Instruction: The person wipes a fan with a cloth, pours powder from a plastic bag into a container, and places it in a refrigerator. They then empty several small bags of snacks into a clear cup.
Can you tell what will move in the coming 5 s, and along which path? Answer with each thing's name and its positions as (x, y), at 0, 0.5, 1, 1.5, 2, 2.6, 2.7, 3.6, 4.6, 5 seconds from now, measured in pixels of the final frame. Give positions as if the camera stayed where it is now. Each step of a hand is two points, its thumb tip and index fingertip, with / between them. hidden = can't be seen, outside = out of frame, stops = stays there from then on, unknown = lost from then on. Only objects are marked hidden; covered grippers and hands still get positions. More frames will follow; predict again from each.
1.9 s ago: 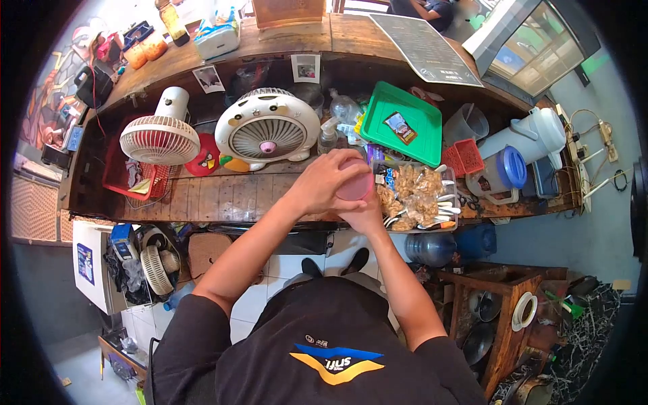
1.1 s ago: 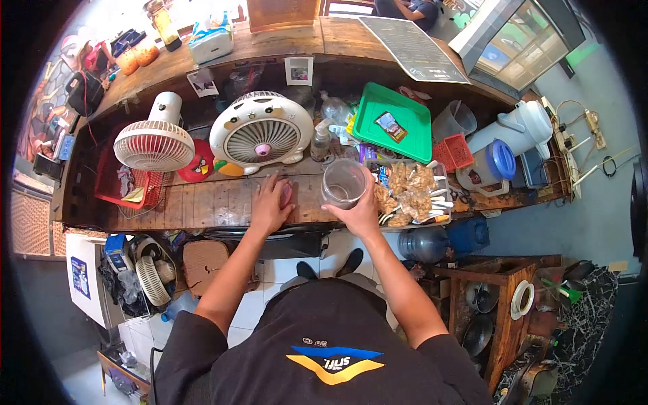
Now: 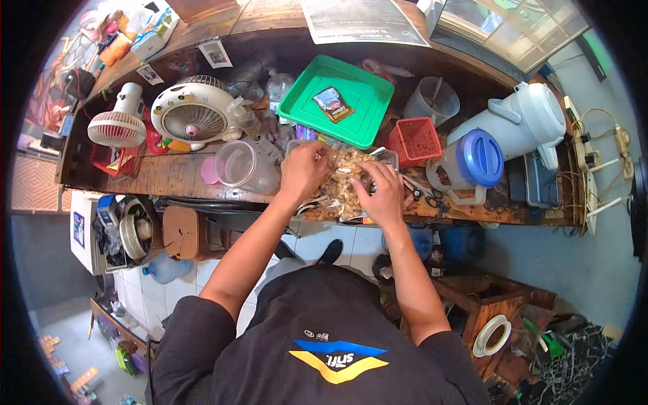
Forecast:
small clear snack packet: hidden (296, 185) (220, 167) hidden hidden hidden hidden hidden hidden hidden
small clear snack packet: hidden (362, 157) (287, 140) (221, 150) (222, 160) hidden hidden hidden hidden hidden
small clear snack packet: hidden hidden hidden hidden hidden hidden hidden hidden (365, 166) (351, 162)
left hand: (328, 158)/(324, 150) (305, 181)/(304, 174) (211, 173)/(210, 165) (229, 181)/(231, 177) (221, 185)/(225, 181) (225, 189)/(229, 182) (222, 192)/(225, 184) (270, 199)/(276, 194) (339, 166)/(330, 164) (323, 159)/(317, 158)
right hand: (354, 182)/(361, 166) (377, 159)/(363, 148) (300, 128)/(283, 127) (225, 138)/(225, 135) (225, 156)/(229, 151) (240, 164)/(245, 159) (239, 164)/(244, 158) (358, 180)/(368, 166) (370, 169)/(372, 159) (359, 164)/(358, 154)

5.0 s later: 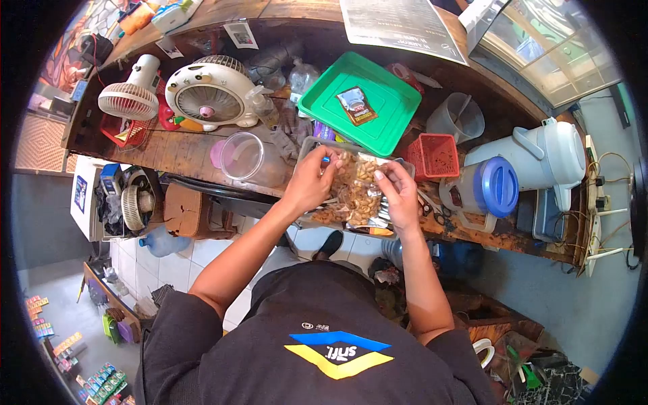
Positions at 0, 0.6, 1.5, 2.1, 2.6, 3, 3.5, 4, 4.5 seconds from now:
small clear snack packet: (340, 164) (213, 157) (221, 161) hidden hidden hidden hidden hidden hidden
small clear snack packet: (368, 170) (280, 139) (233, 156) hidden hidden hidden hidden hidden hidden
small clear snack packet: hidden hidden hidden hidden hidden hidden hidden (305, 189) (210, 147)
small clear snack packet: hidden hidden hidden hidden hidden hidden hidden (341, 165) (283, 142)
left hand: (339, 162)/(333, 160) (202, 153)/(201, 149) (232, 138)/(233, 129) (240, 145)/(239, 145) (250, 200)/(247, 189) (307, 197)/(314, 174) (306, 190)/(315, 173) (307, 198)/(306, 181) (212, 157)/(214, 139)
right hand: (376, 174)/(376, 163) (274, 148)/(289, 117) (244, 162)/(239, 148) (259, 159)/(258, 160) (301, 180)/(303, 165) (346, 198)/(353, 176) (351, 190)/(351, 178) (352, 166)/(351, 152) (290, 149)/(298, 113)

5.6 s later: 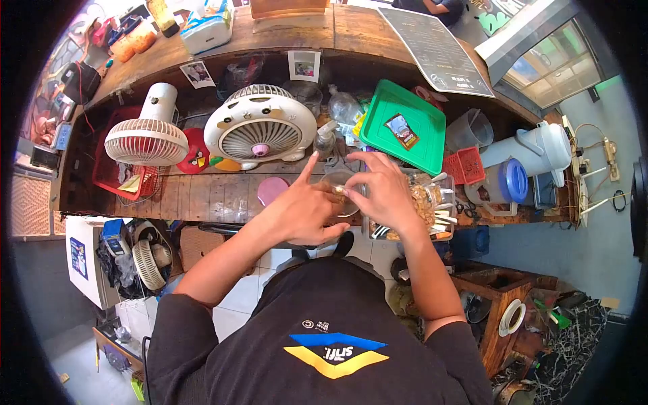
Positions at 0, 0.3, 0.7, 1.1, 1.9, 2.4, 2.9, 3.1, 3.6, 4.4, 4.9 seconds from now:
small clear snack packet: hidden hidden hidden hidden hidden (400, 200) (393, 206) (345, 181) hidden hidden hidden
small clear snack packet: hidden hidden hidden hidden hidden (435, 213) (437, 197) (423, 189) (399, 174) (405, 173) (378, 173)
left hand: (345, 228)/(342, 211) (342, 237)/(339, 214) (325, 236)/(333, 214) (334, 243)/(349, 234) (395, 208)/(398, 180) (396, 210)/(397, 192) (392, 213)/(388, 201) (341, 187)/(336, 173) (334, 202)/(336, 198) (366, 214)/(374, 209) (320, 187)/(338, 177)
right hand: (352, 192)/(353, 187) (346, 190)/(345, 186) (345, 185)/(345, 180) (380, 198)/(381, 188) (431, 220)/(432, 203) (432, 223)/(432, 212) (438, 204)/(436, 189) (425, 195)/(427, 178) (399, 182)/(404, 164) (409, 180)/(411, 165) (387, 180)/(389, 163)

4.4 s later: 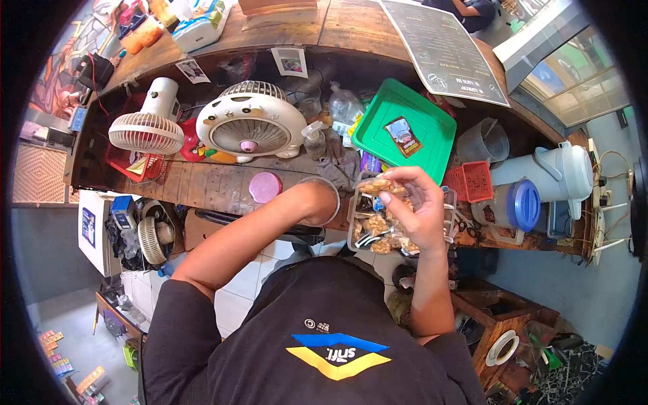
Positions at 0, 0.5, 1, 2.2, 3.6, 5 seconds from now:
small clear snack packet: (380, 186) (346, 184) (305, 202) hidden hidden hidden
left hand: (344, 222)/(354, 219) (284, 192)/(304, 183) (271, 199)/(285, 185) (281, 226)/(294, 207) (260, 235)/(274, 215) (379, 222)/(380, 211)
right hand: (383, 194)/(387, 178) (356, 192)/(360, 173) (316, 205)/(319, 204) (327, 212)/(324, 207) (324, 212)/(320, 207) (409, 235)/(411, 213)

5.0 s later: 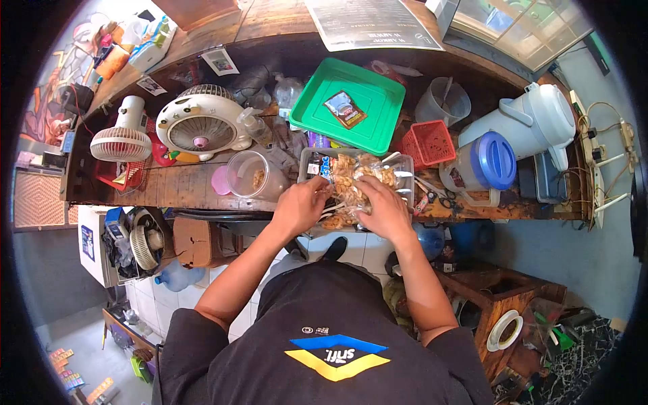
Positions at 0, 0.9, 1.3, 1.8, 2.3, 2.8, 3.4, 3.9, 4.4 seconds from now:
small clear snack packet: hidden (235, 191) (210, 169) hidden hidden hidden hidden hidden hidden
small clear snack packet: hidden (325, 165) (267, 151) (304, 146) (318, 141) (313, 139) (313, 143) (266, 152) (246, 170)
left hand: (323, 196)/(324, 185) (236, 209)/(229, 187) (206, 182)/(201, 165) (246, 182)/(245, 180) (257, 175)/(255, 177) (253, 182)/(253, 181) (268, 189)/(271, 188) (203, 176)/(231, 159) (234, 201)/(232, 157)
right hand: (360, 207)/(359, 183) (341, 158)/(323, 149) (274, 152)/(270, 133) (312, 150)/(308, 131) (327, 144)/(324, 126) (321, 143)/(318, 125) (320, 147)/(318, 128) (280, 150)/(277, 132) (256, 178)/(261, 177)

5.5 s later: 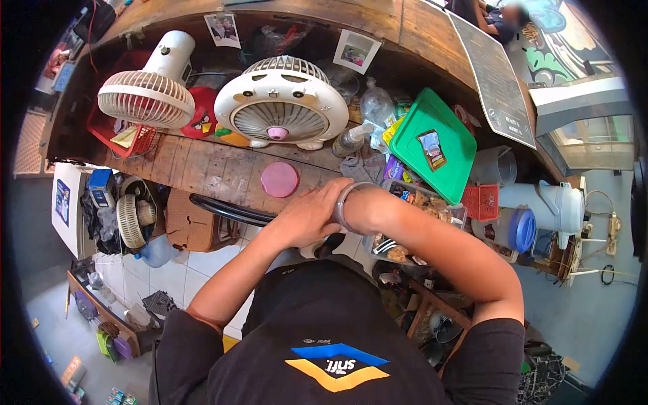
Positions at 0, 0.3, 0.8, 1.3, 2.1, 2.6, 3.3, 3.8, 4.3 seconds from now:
small clear snack packet: hidden hidden hidden hidden (416, 227) (424, 248) (373, 217) hidden hidden
small clear snack packet: hidden hidden hidden hidden (420, 249) (449, 244) (440, 218) (449, 221) (452, 220)
left hand: (342, 227)/(350, 181) (337, 226)/(350, 178) (339, 293)/(340, 276) (415, 245)/(419, 227) (409, 233)/(407, 227) (411, 249)/(412, 242) (351, 212)/(362, 210) (360, 218)/(347, 219) (335, 216)/(341, 213)
right hand: (341, 223)/(339, 218) (376, 215)/(366, 207) (457, 251)/(453, 238) (433, 255)/(436, 242) (429, 244)/(430, 240) (461, 237)/(459, 237) (464, 212)/(461, 210) (472, 218)/(470, 218) (473, 215)/(471, 213)

